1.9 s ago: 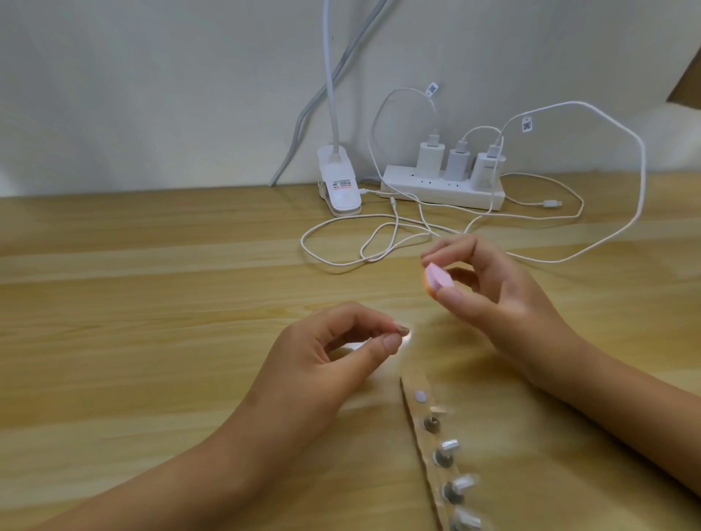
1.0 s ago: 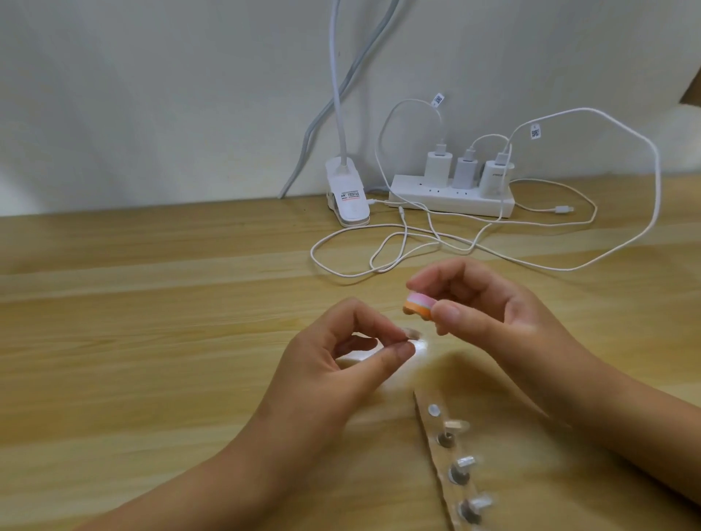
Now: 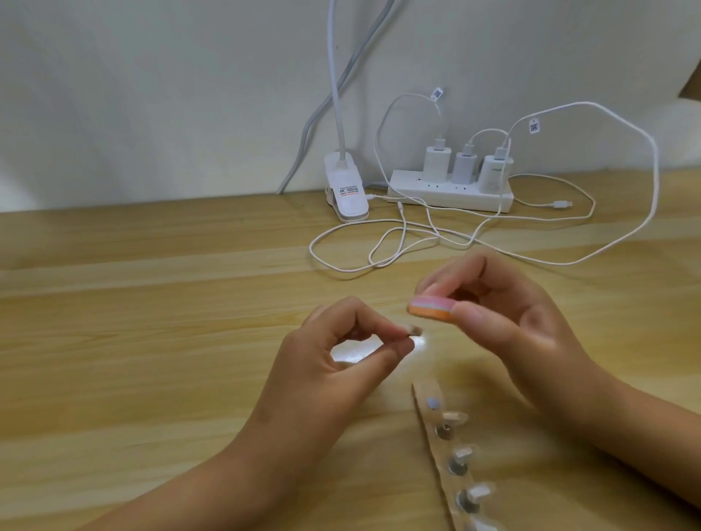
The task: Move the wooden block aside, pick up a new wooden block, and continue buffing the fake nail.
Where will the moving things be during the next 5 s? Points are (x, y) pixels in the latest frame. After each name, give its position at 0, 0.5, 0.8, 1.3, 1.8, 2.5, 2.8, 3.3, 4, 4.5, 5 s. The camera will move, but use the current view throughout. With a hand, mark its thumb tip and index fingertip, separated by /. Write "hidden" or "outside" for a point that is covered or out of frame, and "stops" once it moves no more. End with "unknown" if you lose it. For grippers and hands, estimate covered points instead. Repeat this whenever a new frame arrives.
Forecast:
pink and orange nail buffer: (432, 308) (429, 321) (416, 320) (414, 314) (426, 299) (435, 286) (435, 300) (434, 290) (421, 301) (415, 317) (408, 315)
fake nail on metal stand: (413, 333) (414, 338) (412, 337) (406, 326) (404, 324) (400, 320) (404, 325) (395, 321) (402, 327) stops
left hand: (414, 350)/(405, 341) (415, 353)/(405, 340) (413, 350)/(402, 339) (410, 342)/(395, 332) (410, 338)/(394, 331) (407, 338)/(396, 328) (410, 341)/(413, 324) (410, 340)/(403, 317) (408, 342)/(404, 339) (410, 345)/(403, 340) (408, 341)/(399, 336)
right hand: (443, 309)/(429, 304) (437, 303)/(424, 308) (432, 309)/(418, 311) (424, 315)/(415, 313) (433, 306)/(425, 306) (440, 303)/(438, 285) (430, 320)/(445, 283) (438, 304)/(437, 277) (428, 306)/(420, 304) (421, 310)/(416, 309) (414, 315)/(409, 311)

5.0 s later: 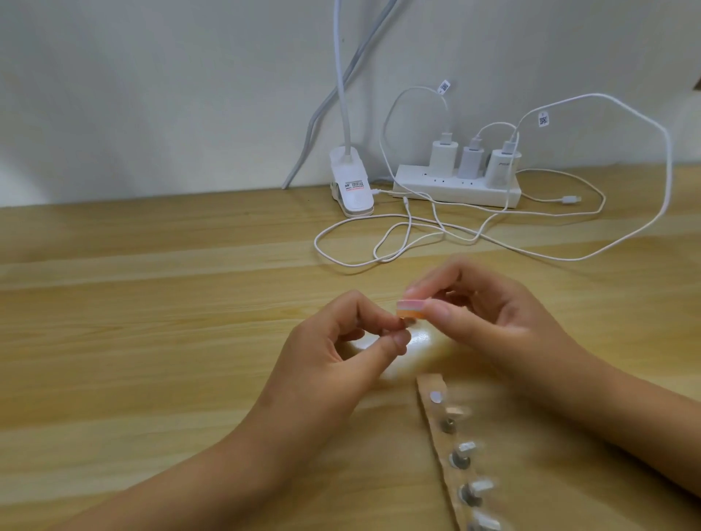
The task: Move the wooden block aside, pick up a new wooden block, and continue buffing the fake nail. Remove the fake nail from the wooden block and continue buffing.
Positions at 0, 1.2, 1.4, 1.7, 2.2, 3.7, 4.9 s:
pink and orange nail buffer: (412, 309) (426, 299) (423, 313) (429, 291) (435, 285) (435, 274) (440, 265)
fake nail on metal stand: (407, 322) (408, 321) (406, 325) (408, 321) (410, 325) (447, 387) (447, 387)
fake nail on metal stand: (450, 422) (450, 422) (450, 422) (450, 422) (450, 422) (459, 412) (403, 318)
left hand: (412, 335)/(403, 330) (414, 330)/(401, 327) (415, 328)/(401, 327) (414, 332)/(401, 330) (417, 338)/(405, 335) (474, 435)/(456, 395) (407, 333)/(405, 330)
right hand: (418, 309)/(413, 305) (419, 307)/(430, 295) (419, 312)/(423, 297) (418, 297)/(430, 287) (427, 304)/(436, 289) (441, 274)/(432, 268) (443, 274)/(440, 262)

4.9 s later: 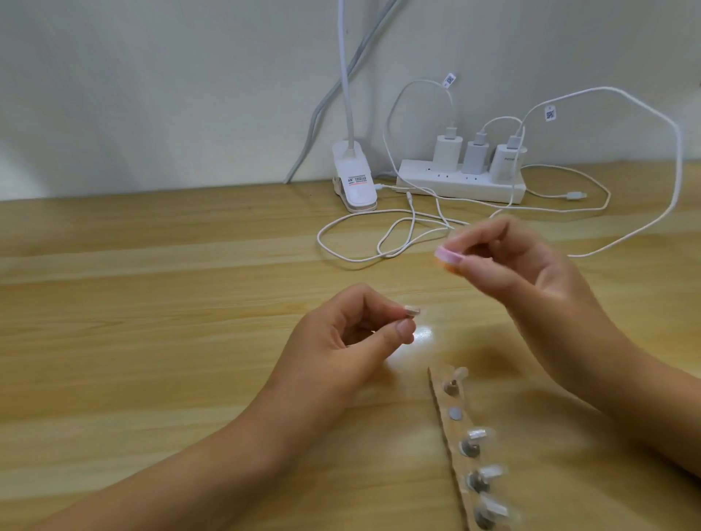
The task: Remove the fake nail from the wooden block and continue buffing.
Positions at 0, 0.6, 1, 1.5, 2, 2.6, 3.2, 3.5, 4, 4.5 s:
pink and orange nail buffer: (449, 259) (429, 302) (433, 278) (439, 279) (445, 268) (425, 296) (443, 287) (420, 305) (427, 292) (435, 284)
fake nail on metal stand: (410, 313) (411, 316) (412, 316) (412, 316) (411, 313) (403, 306) (408, 309) (407, 316) (403, 309) (396, 301)
left hand: (414, 329)/(412, 325) (414, 330)/(412, 329) (413, 329)/(411, 325) (414, 329)/(409, 328) (411, 327)/(406, 326) (409, 324)/(404, 322) (412, 325)/(413, 322) (413, 329)/(410, 329) (409, 328)/(403, 330) (406, 319)/(400, 316)
right hand: (452, 269)/(449, 257) (426, 307)/(425, 291) (427, 284)/(431, 279) (426, 292)/(436, 286) (435, 279)/(443, 274) (419, 301)/(430, 289) (433, 300)/(436, 281) (417, 310)/(423, 296) (418, 301)/(430, 291) (422, 294)/(434, 281)

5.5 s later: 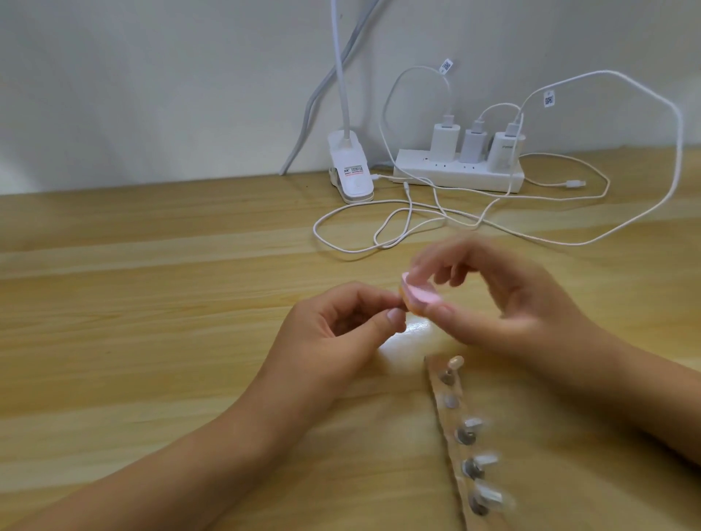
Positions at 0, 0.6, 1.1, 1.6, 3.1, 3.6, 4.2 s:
pink and orange nail buffer: (419, 293) (429, 282) (435, 271) (439, 268) (442, 264) (450, 247) (418, 278)
fake nail on metal stand: (402, 303) (414, 312) (411, 309) (413, 310) (412, 307) (406, 302) (394, 293)
left hand: (405, 316)/(416, 312) (413, 324)/(425, 312) (411, 322)/(417, 312) (419, 320)/(418, 310) (411, 319)/(414, 303) (408, 320)/(412, 315) (402, 310)/(401, 308)
right hand: (415, 288)/(422, 276) (413, 292)/(426, 282) (424, 285)/(432, 278) (439, 277)/(435, 273) (435, 271)/(442, 268) (443, 266)/(444, 233) (413, 291)/(414, 242)

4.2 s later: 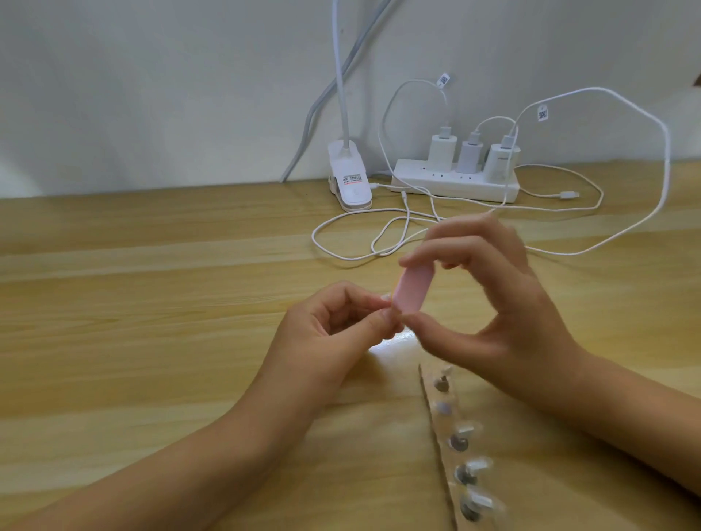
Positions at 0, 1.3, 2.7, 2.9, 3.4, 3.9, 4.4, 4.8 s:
pink and orange nail buffer: (413, 287) (432, 269) (427, 278) (419, 291) (428, 284) (417, 298) (416, 297) (440, 267)
fake nail on metal stand: (390, 301) (450, 402) stops
fake nail on metal stand: (461, 439) (472, 438) (403, 318) (407, 319) (404, 317) (406, 320) (399, 316) (397, 313)
left hand: (396, 317)/(396, 316) (473, 454)/(467, 427) (407, 335)/(411, 323) (407, 336)/(411, 329) (406, 334)/(411, 326) (407, 331)/(408, 333) (403, 329)/(405, 327) (401, 327)/(404, 322)
right hand: (408, 299)/(409, 251) (429, 281)/(427, 251) (421, 286)/(416, 275) (412, 299)/(409, 292) (417, 297)/(418, 284) (406, 307)/(401, 291) (409, 308)/(401, 291) (420, 287)/(418, 267)

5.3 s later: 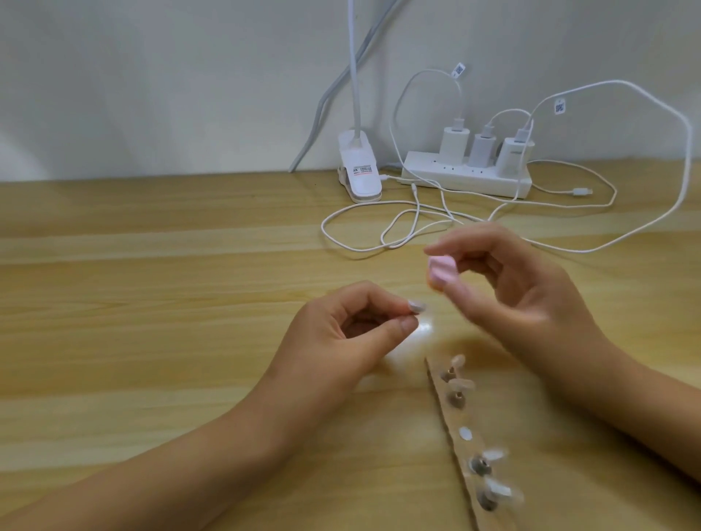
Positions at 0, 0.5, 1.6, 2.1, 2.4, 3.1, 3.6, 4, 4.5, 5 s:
pink and orange nail buffer: (441, 272) (449, 264) (434, 305) (431, 307) (432, 289) (446, 273) (443, 285) (432, 296) (434, 292) (446, 283)
fake nail on metal stand: (415, 309) (418, 310) (415, 311) (411, 310) (413, 304) (422, 311) (428, 315) (432, 316) (424, 309) (420, 306)
left hand: (419, 323)/(418, 321) (420, 324)/(419, 324) (425, 328)/(419, 321) (423, 324)/(415, 315) (421, 317)/(415, 293) (424, 326)/(413, 319) (426, 331)/(415, 322) (426, 334)/(418, 327) (423, 328)/(412, 319) (422, 324)/(409, 315)
right hand: (428, 285)/(425, 258) (431, 277)/(444, 256) (428, 298)/(433, 282) (422, 300)/(430, 283) (437, 297)/(431, 274) (445, 283)/(444, 275) (444, 289)/(434, 280) (418, 306)/(422, 291) (431, 294)/(415, 281) (444, 285)/(436, 269)

